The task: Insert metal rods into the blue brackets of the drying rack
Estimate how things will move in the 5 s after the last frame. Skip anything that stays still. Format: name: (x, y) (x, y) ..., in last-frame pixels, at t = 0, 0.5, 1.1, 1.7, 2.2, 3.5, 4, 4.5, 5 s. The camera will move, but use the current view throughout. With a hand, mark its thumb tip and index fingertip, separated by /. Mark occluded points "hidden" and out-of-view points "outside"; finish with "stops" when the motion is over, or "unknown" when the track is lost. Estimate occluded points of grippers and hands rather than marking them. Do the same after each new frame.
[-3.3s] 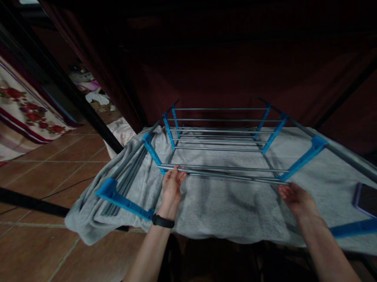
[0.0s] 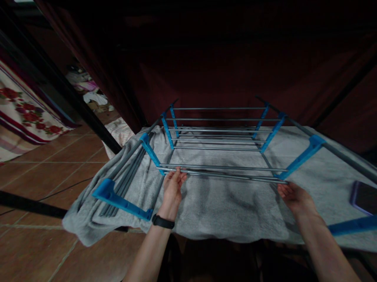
left hand: (180, 169)/(179, 170) (179, 170)/(178, 170) (179, 170)/(178, 171) (179, 170)/(178, 171) (180, 169)/(178, 171) (178, 169)/(175, 170) (179, 168)/(176, 170) (186, 170)/(182, 171) (194, 171)/(191, 173)

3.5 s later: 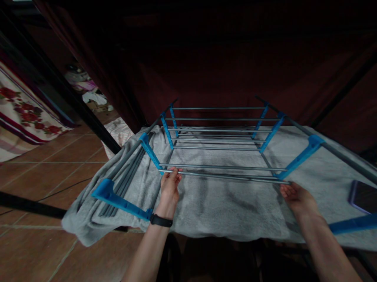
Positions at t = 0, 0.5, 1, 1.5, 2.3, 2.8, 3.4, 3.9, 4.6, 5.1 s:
grey metal rod: (224, 177) (225, 177) (224, 176) (224, 175) (224, 176) (224, 176) (221, 174) (218, 172) (208, 169) (204, 168)
left hand: (178, 169)/(175, 170) (178, 168)/(175, 170) (186, 170)/(181, 170) (194, 171)/(190, 173) (178, 166)/(175, 172) (178, 166)/(175, 171) (183, 166)/(180, 170) (188, 165)/(185, 166) (198, 163)/(193, 163) (205, 166)/(200, 165)
right hand: (289, 187)/(290, 185) (291, 189)/(292, 185) (290, 187)/(291, 185) (289, 186)/(290, 185) (291, 187)/(293, 185) (291, 188)/(293, 185) (288, 188)/(291, 185) (286, 188)/(288, 185) (276, 187)/(278, 185) (269, 188)/(271, 186)

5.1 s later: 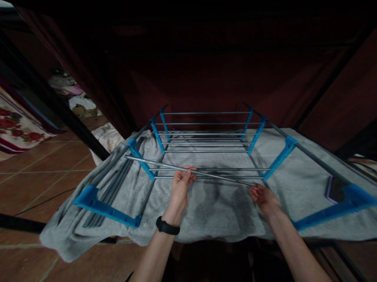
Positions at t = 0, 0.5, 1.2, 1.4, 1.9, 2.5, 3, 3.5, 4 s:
grey metal rod: (193, 172) (200, 172) (186, 168) (183, 168) (180, 165) (179, 164) (177, 158) (179, 150) (183, 146)
left hand: (193, 169)/(189, 169) (187, 166)/(185, 166) (190, 167)/(186, 165) (190, 168)/(186, 166) (194, 168)/(190, 166) (199, 171)/(194, 168) (202, 174)/(197, 169) (210, 179)/(205, 173) (214, 185)/(208, 174)
right hand: (256, 188)/(258, 186) (266, 192)/(268, 189) (245, 197)/(246, 193) (242, 198)/(243, 195) (237, 200)/(234, 198) (237, 201)/(232, 198) (233, 203)/(228, 202) (228, 204)/(221, 201) (223, 205)/(219, 207)

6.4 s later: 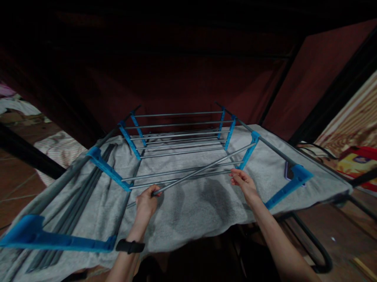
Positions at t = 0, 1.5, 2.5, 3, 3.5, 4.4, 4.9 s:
grey metal rod: (197, 172) (207, 185) (209, 186) (208, 187) (206, 187) (204, 185) (199, 182)
left hand: (154, 200)/(160, 194) (158, 199)/(166, 197) (158, 199)/(164, 196) (156, 200)/(162, 197) (151, 201)/(157, 198) (145, 199)/(147, 193) (136, 193)/(134, 189)
right hand: (232, 173)/(232, 172) (246, 177)/(249, 177) (248, 178)/(250, 178) (249, 180)/(251, 178) (248, 180)/(249, 178) (248, 179)/(249, 177) (242, 175)/(245, 173)

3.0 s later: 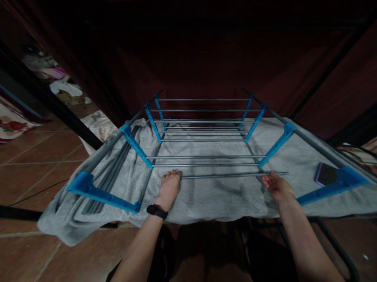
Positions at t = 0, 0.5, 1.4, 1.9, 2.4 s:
grey metal rod: (224, 175) (222, 176) (220, 173) (216, 170) (210, 170)
left hand: (174, 179)/(179, 177) (170, 179)/(174, 177) (165, 176)/(167, 172) (157, 170)/(156, 166) (157, 168)/(156, 166)
right hand: (269, 175)/(272, 174) (269, 175)/(270, 173) (268, 174)/(271, 173) (263, 169)/(266, 168) (269, 173)/(270, 171)

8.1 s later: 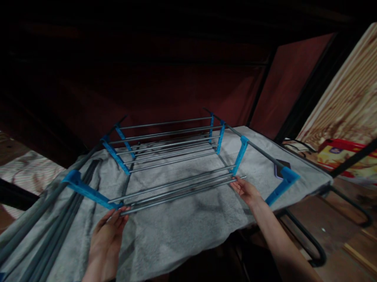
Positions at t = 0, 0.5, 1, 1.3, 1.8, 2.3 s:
grey metal rod: (191, 193) (186, 192) (183, 188) (181, 186) (181, 185) (179, 182)
right hand: (236, 180)/(237, 178) (235, 174)/(238, 177) (232, 166)/(234, 166) (229, 160)/(229, 161) stops

